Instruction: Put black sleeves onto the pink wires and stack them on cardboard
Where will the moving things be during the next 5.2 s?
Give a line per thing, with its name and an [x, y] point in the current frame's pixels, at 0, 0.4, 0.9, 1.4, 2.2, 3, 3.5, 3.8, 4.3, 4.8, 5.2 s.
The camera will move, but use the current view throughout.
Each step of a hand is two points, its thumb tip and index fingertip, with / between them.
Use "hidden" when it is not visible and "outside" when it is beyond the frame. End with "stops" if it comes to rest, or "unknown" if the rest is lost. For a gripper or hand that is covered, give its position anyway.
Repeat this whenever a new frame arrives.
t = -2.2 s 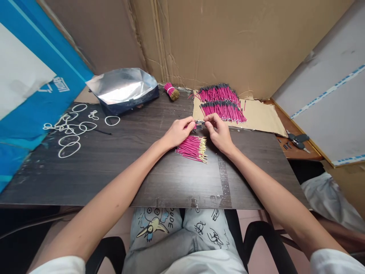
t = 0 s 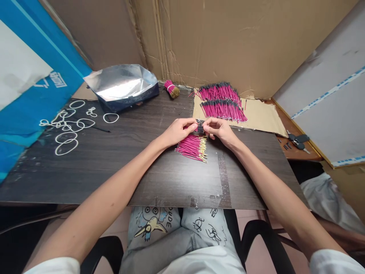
bunch of pink wires with black sleeves: [197, 127] [196, 124] [196, 125] [196, 126] [197, 127] [198, 128] [196, 124] [198, 124] [198, 122] [197, 116] [193, 115]
right hand: [202, 128]/[204, 128] [208, 120]/[206, 124] [208, 124]/[208, 126] [207, 123]/[205, 125] [206, 123]/[205, 126] [202, 126]/[201, 126] [200, 129]/[201, 123] [201, 126]/[202, 122] [200, 125]/[202, 121] [194, 129]/[192, 131] [197, 126]/[196, 132]

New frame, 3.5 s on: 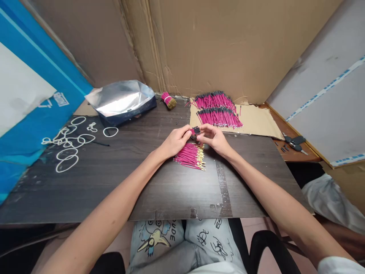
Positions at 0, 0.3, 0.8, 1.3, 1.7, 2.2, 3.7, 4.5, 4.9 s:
bunch of pink wires with black sleeves: [193, 133] [195, 133] [195, 132] [193, 126] [190, 125] [193, 122] [236, 120] hidden hidden
right hand: [197, 138]/[198, 131] [198, 135]/[199, 131] [197, 134]/[199, 130] [191, 139]/[189, 140] [194, 135]/[194, 141] [201, 129]/[198, 134] [239, 121]/[238, 127] [211, 131]/[207, 131] [204, 132]/[204, 133]

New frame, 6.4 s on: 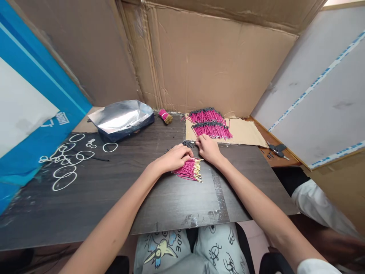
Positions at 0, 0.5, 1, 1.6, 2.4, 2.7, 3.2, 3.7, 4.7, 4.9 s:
bunch of pink wires with black sleeves: hidden [191, 151] [192, 151] [194, 148] [190, 143] stops
left hand: [191, 157]/[192, 159] [189, 151]/[190, 154] [194, 152]/[195, 155] [196, 150]/[197, 151] [190, 144]/[190, 147] [190, 145]/[190, 148] [191, 146]/[191, 150] [189, 146]/[191, 148] stops

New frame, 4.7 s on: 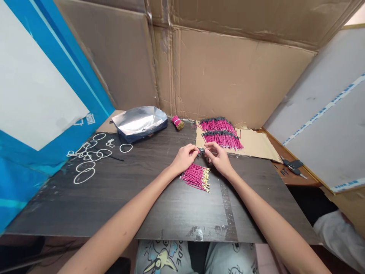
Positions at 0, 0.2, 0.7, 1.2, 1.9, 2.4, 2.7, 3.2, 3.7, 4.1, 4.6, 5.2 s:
bunch of pink wires with black sleeves: [198, 151] [199, 150] [199, 152] [199, 152] [201, 148] [196, 148] [195, 149] [209, 138] [237, 141] [237, 140] hidden hidden
left hand: [197, 152]/[200, 155] [197, 152]/[200, 155] [197, 153]/[200, 156] [198, 155]/[200, 157] [204, 150]/[201, 151] [201, 146]/[197, 145] [199, 144]/[194, 143] [197, 143]/[193, 141] [201, 162]/[200, 165] [200, 167]/[199, 168] [200, 165]/[197, 169] [202, 163]/[199, 167]
right hand: [205, 151]/[204, 147] [205, 151]/[204, 148] [203, 152]/[201, 151] [203, 151]/[202, 151] [203, 150]/[201, 152] [195, 158]/[196, 161] [197, 157]/[197, 158] [213, 143]/[211, 146] [239, 144]/[237, 148] [237, 143]/[237, 148] [219, 145]/[219, 150] [203, 154]/[204, 155]

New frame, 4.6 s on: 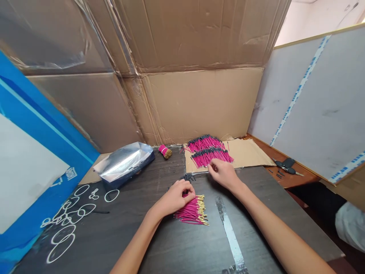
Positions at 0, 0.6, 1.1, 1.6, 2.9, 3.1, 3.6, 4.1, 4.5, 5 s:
pink wire with black sleeve: hidden hidden [188, 179] [189, 179] [188, 180] [189, 181] [182, 180] [185, 176] [206, 173] [229, 156]
left hand: [195, 194]/[193, 199] [197, 191]/[195, 196] [191, 180]/[190, 183] [191, 180]/[190, 184] [188, 180]/[190, 182] [188, 180]/[191, 182] [182, 177]/[184, 180] [181, 175]/[182, 177] [177, 172]/[180, 166] [172, 175]/[173, 174]
right hand: [210, 166]/[211, 170] [197, 180]/[199, 180] [199, 175]/[198, 177] [199, 176]/[197, 178] [193, 179]/[191, 181] [188, 187]/[186, 188] [182, 190]/[184, 194] [186, 184]/[186, 187] [207, 173]/[207, 179] [232, 160]/[230, 163]

